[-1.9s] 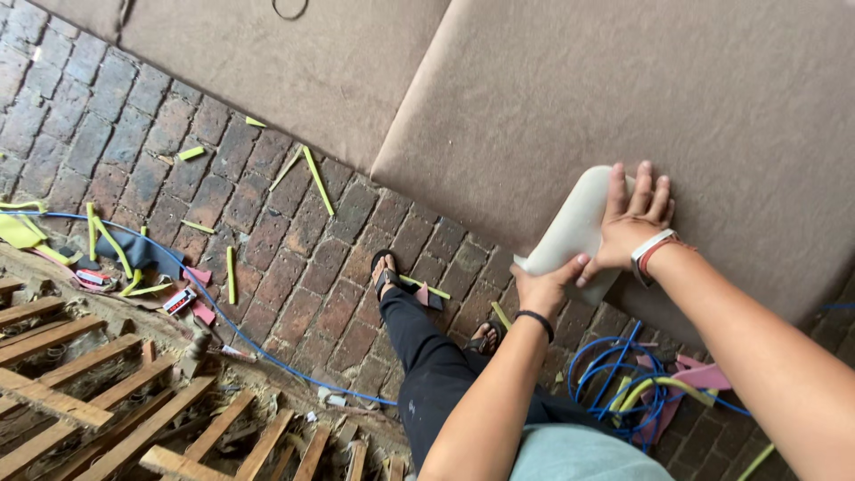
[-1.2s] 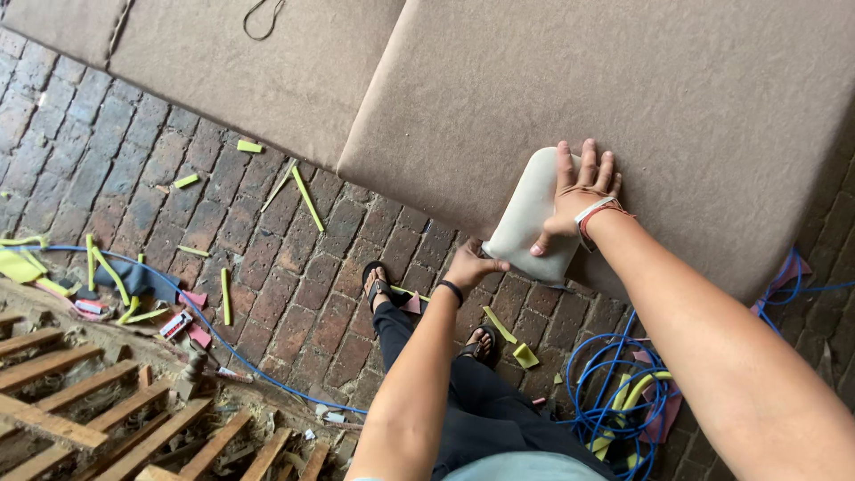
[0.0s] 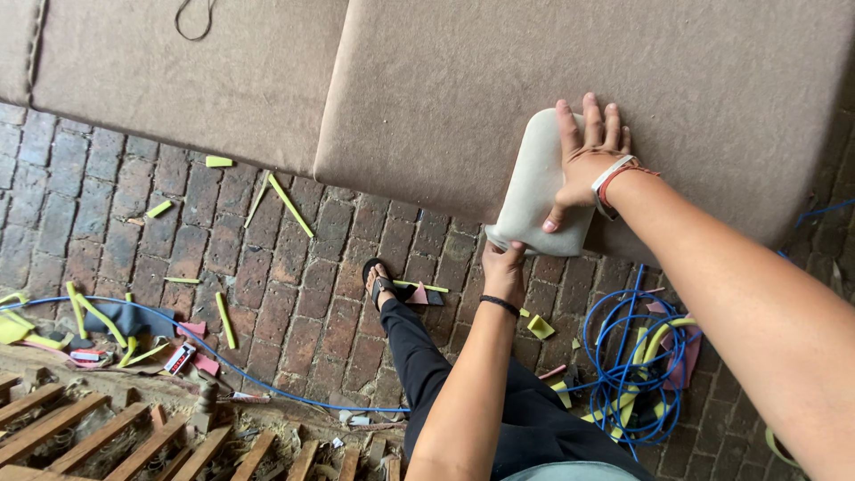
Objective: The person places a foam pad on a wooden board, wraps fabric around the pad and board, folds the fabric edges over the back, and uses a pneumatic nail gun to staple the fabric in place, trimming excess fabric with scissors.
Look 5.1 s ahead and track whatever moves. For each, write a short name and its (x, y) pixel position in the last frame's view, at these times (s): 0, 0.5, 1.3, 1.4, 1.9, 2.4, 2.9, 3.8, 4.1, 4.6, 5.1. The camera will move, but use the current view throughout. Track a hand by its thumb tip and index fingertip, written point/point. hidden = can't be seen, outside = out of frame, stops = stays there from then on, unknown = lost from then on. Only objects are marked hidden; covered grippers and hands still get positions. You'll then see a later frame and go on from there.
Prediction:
small upholstered beige pad: (548, 183) (575, 174) (581, 179) (583, 178) (575, 175) (564, 183) (545, 183) (517, 180) (509, 181) stops
left hand: (520, 234)/(509, 219) (542, 236)/(535, 228) (553, 249)/(544, 234) (552, 252)/(538, 229) (552, 234)/(522, 214) (539, 237)/(513, 214) (511, 233)/(491, 212) (490, 196)/(511, 140) (484, 193)/(502, 140) (487, 176)/(498, 136) (492, 171)/(500, 131)
right hand: (549, 231)/(567, 97) (538, 250)/(572, 150) (541, 260)/(585, 158) (549, 264)/(592, 159) (552, 248)/(591, 156) (546, 267)/(581, 144) (521, 256)/(552, 144) (486, 253)/(497, 155) (478, 255)/(486, 154) (476, 252)/(485, 146) (476, 250)/(486, 145)

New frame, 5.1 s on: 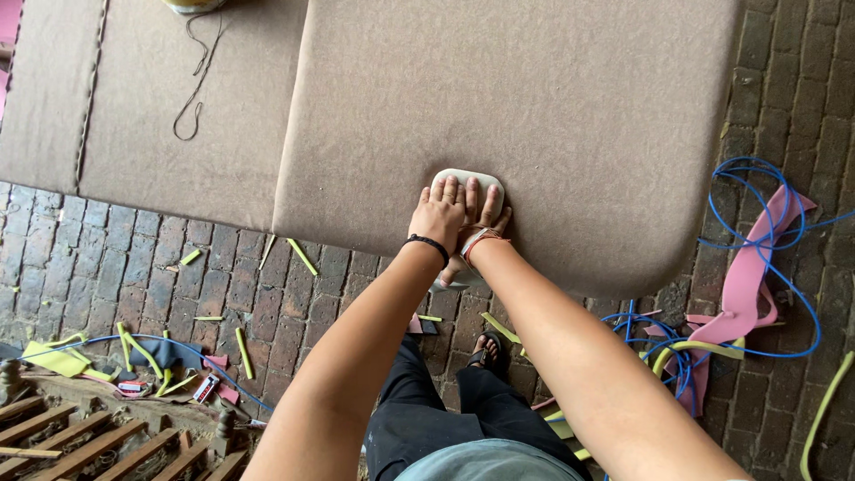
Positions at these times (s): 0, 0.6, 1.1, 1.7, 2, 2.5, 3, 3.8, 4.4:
left hand: (455, 216)/(460, 181) (461, 214)/(470, 183) (382, 283)/(382, 264) (416, 283)/(417, 267) (413, 281)/(411, 265) (305, 312)/(300, 299) (180, 386)/(174, 377) outside outside
right hand: (443, 289)/(447, 195) (448, 285)/(457, 187) (468, 286)/(479, 189) (466, 276)/(476, 236) (483, 231)/(484, 216) (407, 183)/(401, 184) (196, 296)/(193, 296) outside outside

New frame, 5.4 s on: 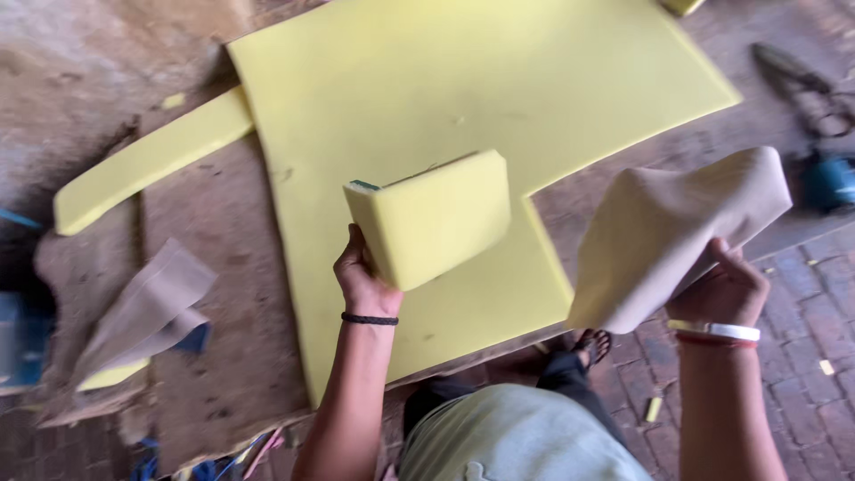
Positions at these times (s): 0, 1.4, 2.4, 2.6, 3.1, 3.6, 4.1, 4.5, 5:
beige fabric piece with blue backing: (675, 234) outside (745, 84) (759, 69) (625, 114) (620, 175) (615, 178) (628, 175) (618, 178)
L-shaped wooden board padded with yellow foam: (430, 220) (592, 164) (559, 180) (561, 177) (619, 198) hidden hidden hidden hidden
left hand: (351, 229)/(371, 212) (566, 189)/(559, 186) (594, 166)/(597, 160) (602, 169)/(605, 161) (497, 204)/(510, 212) (610, 208)/(576, 186) (651, 174)/(607, 148) (607, 191)/(559, 174) (643, 201)/(607, 174)
right hand: (716, 247)/(701, 214) outside/(826, 7) (756, 27)/(696, 34) (743, 5)/(690, 16) (655, 60)/(640, 72) (624, 150)/(626, 128) (645, 162)/(641, 138) (643, 161)/(639, 141) (651, 158)/(639, 144)

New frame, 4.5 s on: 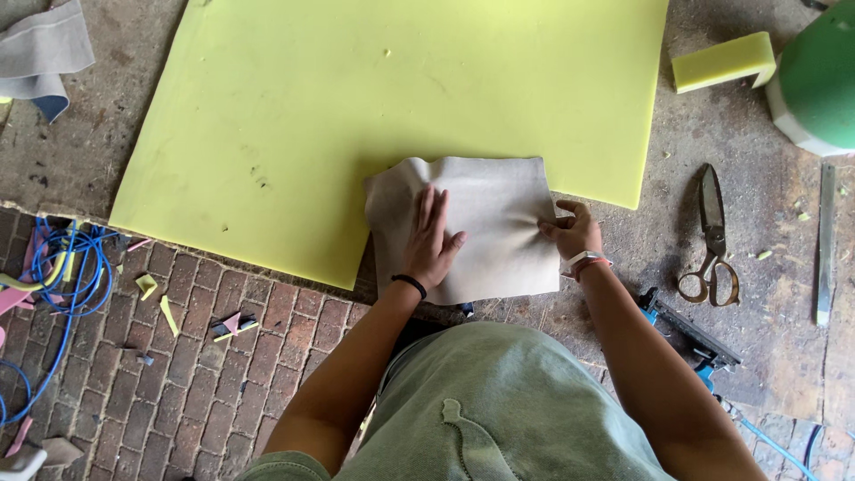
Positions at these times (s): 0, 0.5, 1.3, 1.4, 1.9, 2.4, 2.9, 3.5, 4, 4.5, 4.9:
beige fabric piece with blue backing: (465, 230) (463, 226) (471, 237) (472, 243) (475, 242) (481, 224) (465, 243) (450, 235) (464, 224) (540, 246) (508, 264)
left hand: (467, 231)/(442, 188) (499, 260)/(498, 216) (509, 302)/(510, 248) (506, 281)/(505, 233) (495, 259)/(487, 217) (397, 198)/(391, 198) (404, 207)/(401, 187) (475, 248)/(478, 230) (434, 241)/(419, 234) (496, 203)/(523, 213) (485, 202)/(512, 222)
right hand: (542, 227)/(559, 206) (547, 229)/(554, 209) (541, 229)/(550, 209) (541, 228)/(548, 210) (542, 231)/(556, 214) (552, 206)/(543, 193) (533, 215)/(541, 212) (505, 221)/(521, 196) (510, 192)/(505, 188) (613, 203)/(594, 207) (518, 206)/(503, 217)

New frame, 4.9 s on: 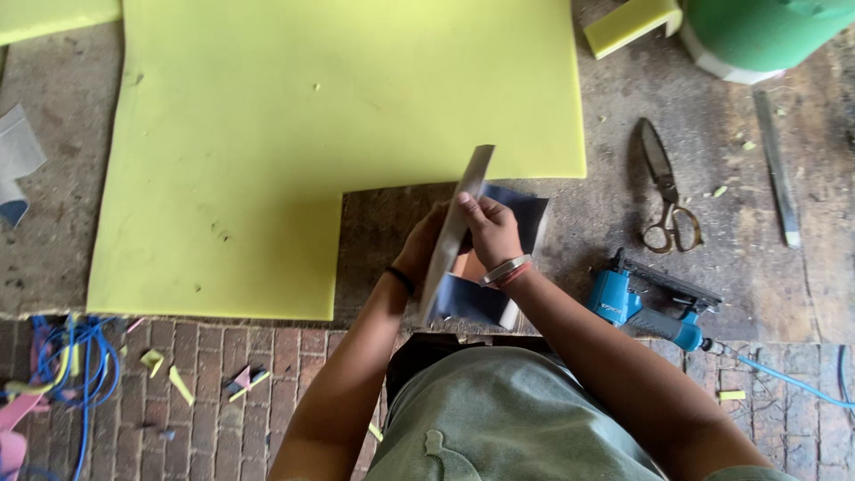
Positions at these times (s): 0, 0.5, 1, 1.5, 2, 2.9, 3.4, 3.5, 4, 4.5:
beige fabric piece with blue backing: (474, 254) (495, 251) (498, 252) (496, 252) (482, 256) (491, 257) (488, 260) stops
L-shaped wooden board padded with yellow foam: (466, 262) (466, 242) (466, 246) (457, 234) (461, 238) (484, 273) (487, 269) (487, 268) (490, 265) (483, 261)
left hand: (439, 200)/(471, 213) (455, 227)/(431, 197) (455, 228)/(438, 212) (434, 210)/(425, 218) (446, 197)/(464, 196) (491, 215)/(488, 170) (464, 206)/(483, 198) (468, 212)/(482, 195) (470, 244)/(457, 217) (463, 241)/(447, 195)
right hand: (468, 196)/(458, 210) (440, 276)/(473, 183) (441, 265)/(469, 174) (430, 281)/(466, 180) (441, 288)/(478, 187) (508, 224)/(491, 234) (506, 213)/(488, 219) (504, 215)/(485, 222) (527, 259)/(531, 255) (605, 323)/(649, 276)

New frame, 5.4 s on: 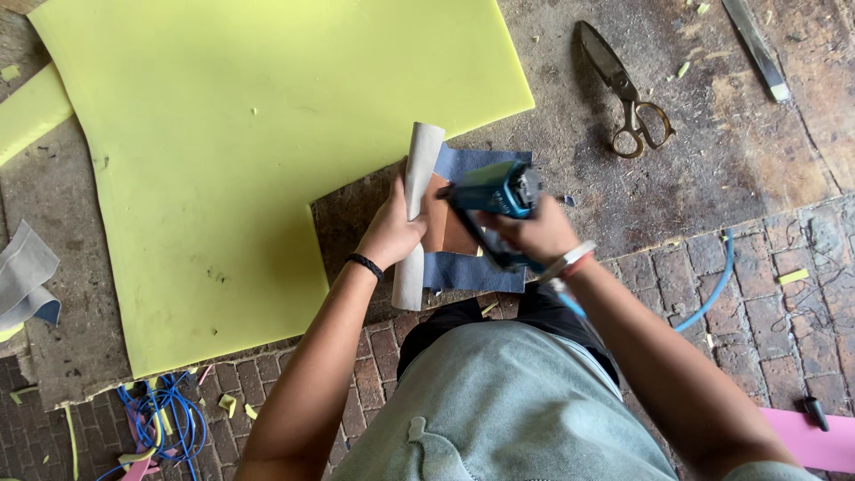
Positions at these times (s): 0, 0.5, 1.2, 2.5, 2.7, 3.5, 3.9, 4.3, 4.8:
beige fabric piece with blue backing: (448, 223) (463, 215) (446, 208) (432, 177) (441, 215) (459, 230) (453, 229) (447, 225) (450, 237)
L-shaped wooden board padded with yellow foam: (445, 220) (455, 215) (432, 207) hidden hidden hidden hidden hidden hidden
blue pneumatic staple gun: (501, 214) (617, 199) (610, 192) stops
left hand: (424, 215)/(399, 164) (425, 208)/(406, 159) (395, 204)/(370, 171) (355, 203)/(387, 186) (392, 192)/(423, 188) (477, 227)/(472, 190) (439, 177)/(436, 152) (488, 236)/(495, 200) (500, 279)/(504, 224)
right hand: (487, 221)/(492, 215) (576, 218)/(586, 184) (515, 215)/(518, 199) (444, 203)/(448, 209) (467, 258)/(471, 255) (504, 238)/(520, 212) (499, 267)/(501, 238) (507, 262)/(507, 246) (521, 287)/(528, 280)

